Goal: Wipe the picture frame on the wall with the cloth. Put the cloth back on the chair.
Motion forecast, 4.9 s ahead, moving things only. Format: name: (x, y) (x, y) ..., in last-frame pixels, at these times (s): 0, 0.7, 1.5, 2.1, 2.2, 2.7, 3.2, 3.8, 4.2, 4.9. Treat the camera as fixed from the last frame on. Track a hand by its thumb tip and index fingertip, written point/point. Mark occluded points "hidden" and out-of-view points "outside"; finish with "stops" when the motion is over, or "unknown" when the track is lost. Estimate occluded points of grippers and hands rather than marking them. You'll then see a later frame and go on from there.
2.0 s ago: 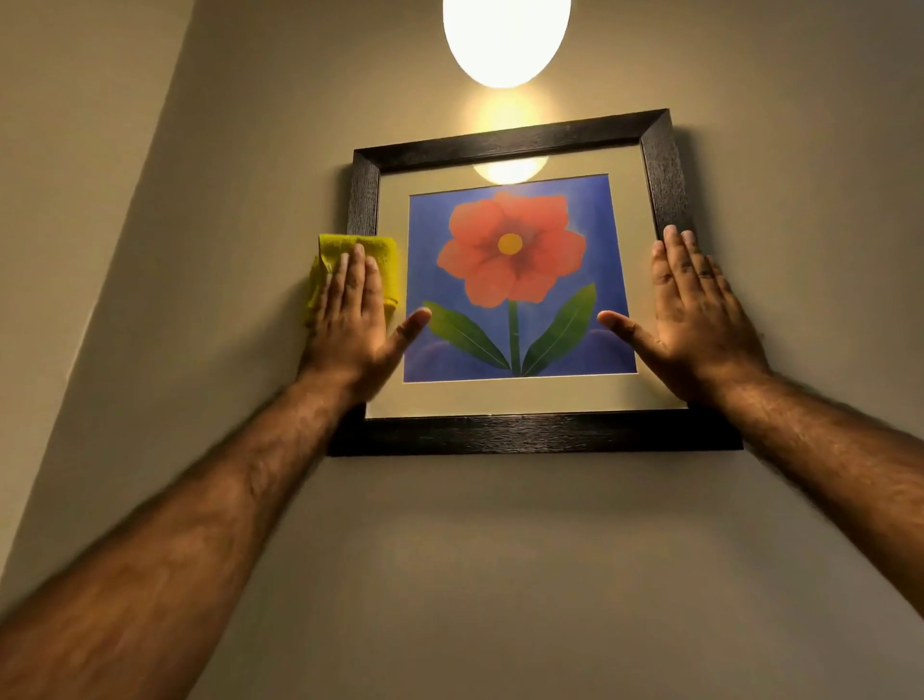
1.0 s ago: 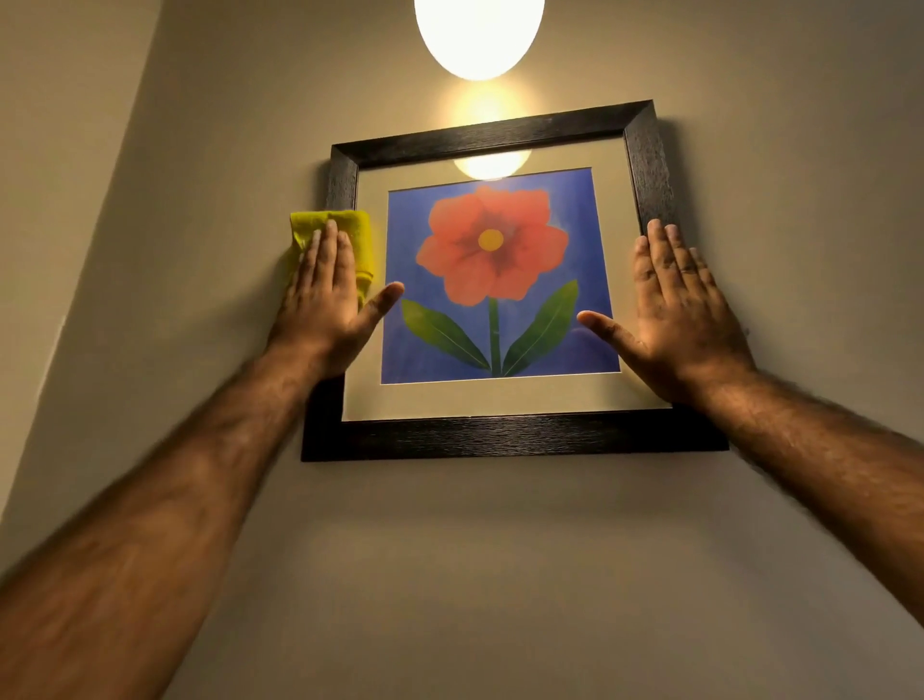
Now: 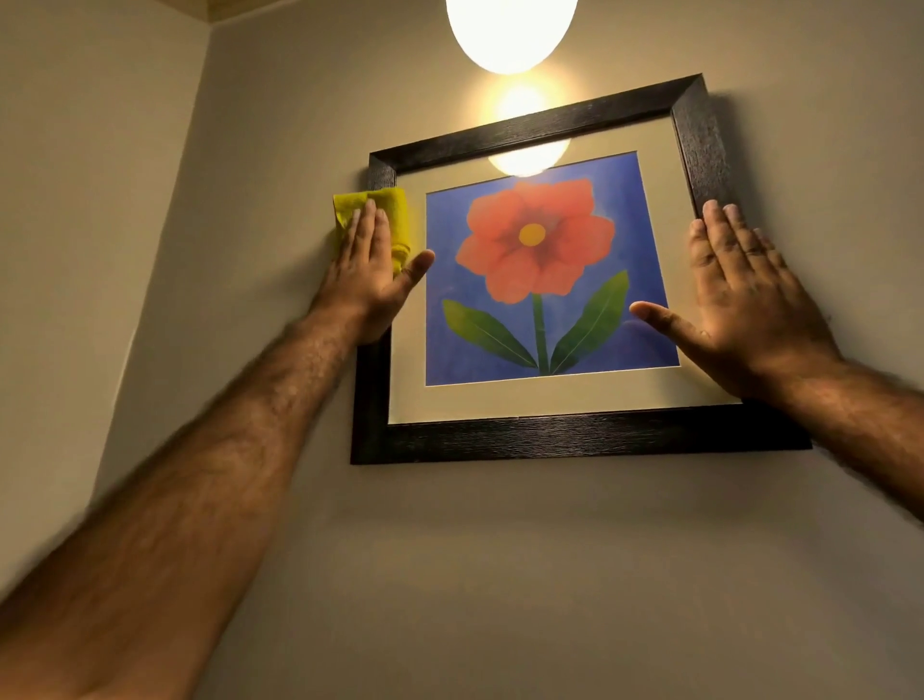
folded yellow cloth: (372, 231) (363, 343) (356, 383) (368, 277) (367, 279) (362, 277) (361, 278) (334, 275) (119, 426) hidden
left hand: (428, 258)/(376, 215) (421, 390)/(370, 321) (418, 448)/(365, 363) (381, 277)/(369, 256) (365, 266)/(367, 256) (370, 271)/(344, 265) (373, 264)/(334, 263) (326, 261)/(305, 249) (44, 439)/(62, 425) unknown
right hand: (643, 303)/(709, 218) (642, 302)/(712, 218) (643, 303)/(711, 218) (641, 305)/(709, 219) (641, 306)/(709, 221) (642, 302)/(710, 217) (637, 300)/(707, 219) (382, 279)/(416, 294) (150, 440)/(168, 443) unknown

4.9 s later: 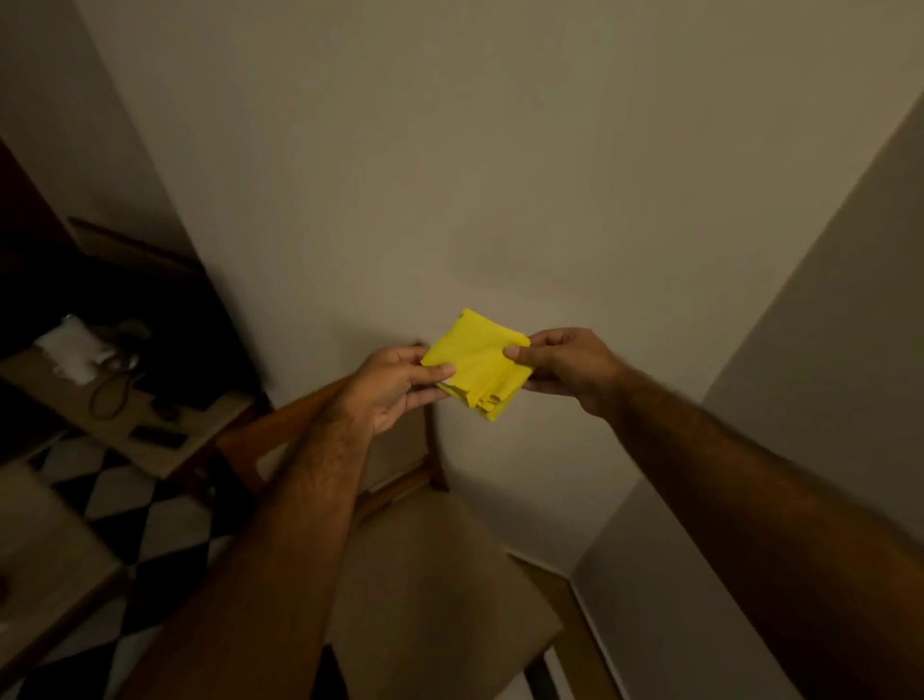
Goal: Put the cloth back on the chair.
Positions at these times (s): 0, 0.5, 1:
folded yellow cloth: (478, 364) (424, 547) (432, 593)
left hand: (449, 377)/(450, 366) (409, 552)/(400, 551) (422, 590)/(407, 593)
right hand: (509, 356)/(519, 355) (444, 554)/(451, 551) (451, 588)/(461, 591)

